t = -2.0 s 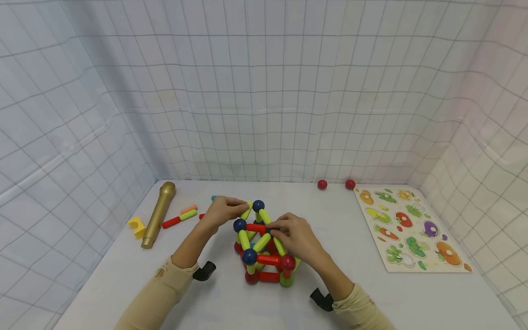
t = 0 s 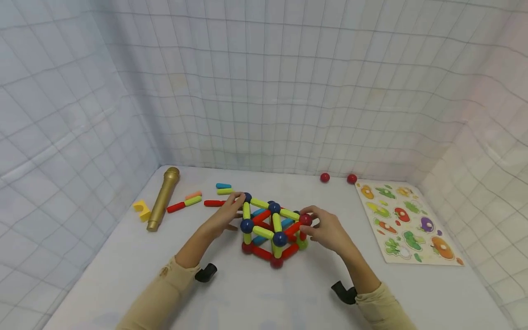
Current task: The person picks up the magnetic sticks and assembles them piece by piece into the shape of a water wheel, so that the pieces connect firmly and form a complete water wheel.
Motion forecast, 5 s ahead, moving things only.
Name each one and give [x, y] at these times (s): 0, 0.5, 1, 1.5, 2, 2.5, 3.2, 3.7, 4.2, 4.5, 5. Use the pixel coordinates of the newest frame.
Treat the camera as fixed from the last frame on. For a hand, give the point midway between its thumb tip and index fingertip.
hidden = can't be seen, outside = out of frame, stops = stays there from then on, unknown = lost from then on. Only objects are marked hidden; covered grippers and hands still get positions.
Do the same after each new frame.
magnetic stick-and-ball wheel structure: [273, 230] [275, 232] [273, 227] [273, 225] [273, 224] [272, 218] [271, 215] [272, 217] [273, 212] stops
left hand: [237, 195] [239, 193] [235, 198] [231, 208] [236, 210] [233, 206] [234, 207] [235, 207] [234, 207] [237, 202] [239, 200]
right hand: [292, 222] [299, 223] [293, 207] [298, 209] [295, 214] [294, 205] [290, 207] [293, 209] [294, 206] [294, 202] [296, 200]

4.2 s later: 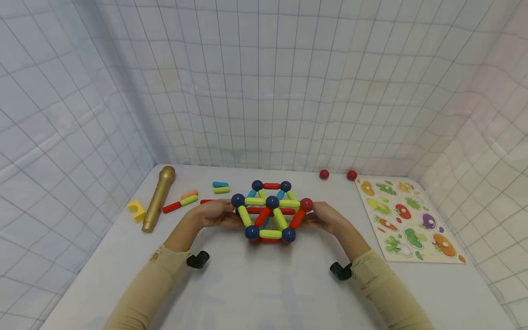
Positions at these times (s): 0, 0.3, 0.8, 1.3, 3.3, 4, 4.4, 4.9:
magnetic stick-and-ball wheel structure: [271, 211] [273, 210] [275, 210] [275, 213] [271, 227] stops
left hand: [231, 206] [234, 202] [236, 200] [236, 200] [255, 184] [265, 191] [264, 198] [254, 197]

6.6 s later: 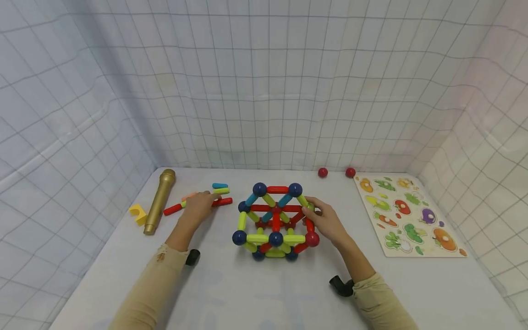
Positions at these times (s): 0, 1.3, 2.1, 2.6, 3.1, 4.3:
red magnetic stick: [211, 204] [266, 225] [267, 230] [267, 230] hidden [268, 231]
red magnetic stick: [224, 202] [224, 202] [226, 204] [223, 199] [288, 225] [283, 232]
left hand: [208, 203] [259, 226] [218, 200] [219, 201] [280, 226] [256, 228]
right hand: [293, 204] [293, 205] [293, 205] [294, 205] [293, 206] [311, 176]

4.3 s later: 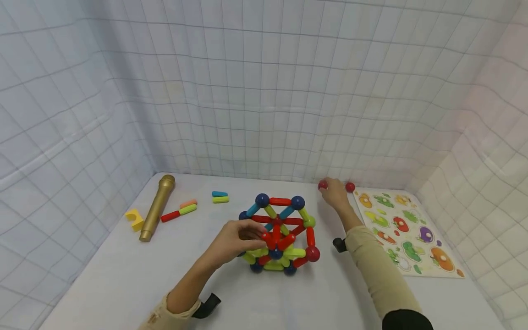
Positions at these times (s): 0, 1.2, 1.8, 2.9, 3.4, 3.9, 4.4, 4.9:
red magnetic ball: [323, 185] [325, 193] [305, 223] [297, 233] stops
red magnetic ball: [350, 187] [350, 187] [350, 187] [350, 183] [345, 189] [301, 185] [261, 227] [260, 232]
right hand: [312, 187] [314, 192] [298, 223] [331, 184] [335, 192] [292, 186] [251, 232] [266, 230]

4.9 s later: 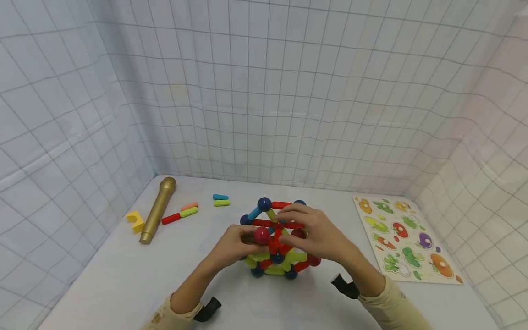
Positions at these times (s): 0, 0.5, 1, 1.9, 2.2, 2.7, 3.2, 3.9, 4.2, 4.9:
pink magnetic stick: [189, 205] [189, 205] [189, 205] [201, 193] [232, 228] [248, 241] [255, 241] [250, 242] stops
left hand: [261, 242] [261, 242] [227, 216] [196, 194] [226, 225] [246, 241] [249, 241] [244, 242] [208, 214] [187, 213]
right hand: [268, 233] [290, 238] stops

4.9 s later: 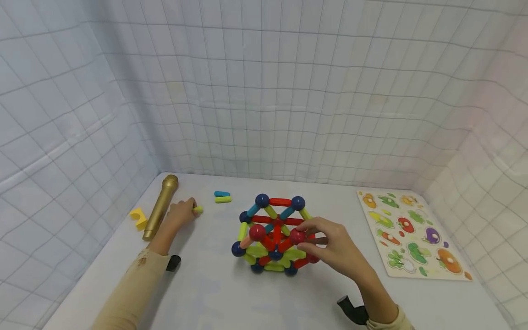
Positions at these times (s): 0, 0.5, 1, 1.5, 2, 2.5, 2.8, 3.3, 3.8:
lime green magnetic stick: [196, 210] [233, 194] [275, 221] [278, 230] [278, 234] [276, 233] [276, 233] [276, 233] hidden
red magnetic stick: [175, 217] [175, 217] [175, 217] [175, 217] [175, 217] [175, 217] [185, 220] [222, 208] [319, 240]
left hand: [188, 211] [228, 197] [268, 222] [274, 231] [274, 233] [174, 212] [173, 215] [204, 203] [305, 239]
right hand: [288, 238] [287, 238] [287, 238] [287, 238] [290, 238] [302, 256] stops

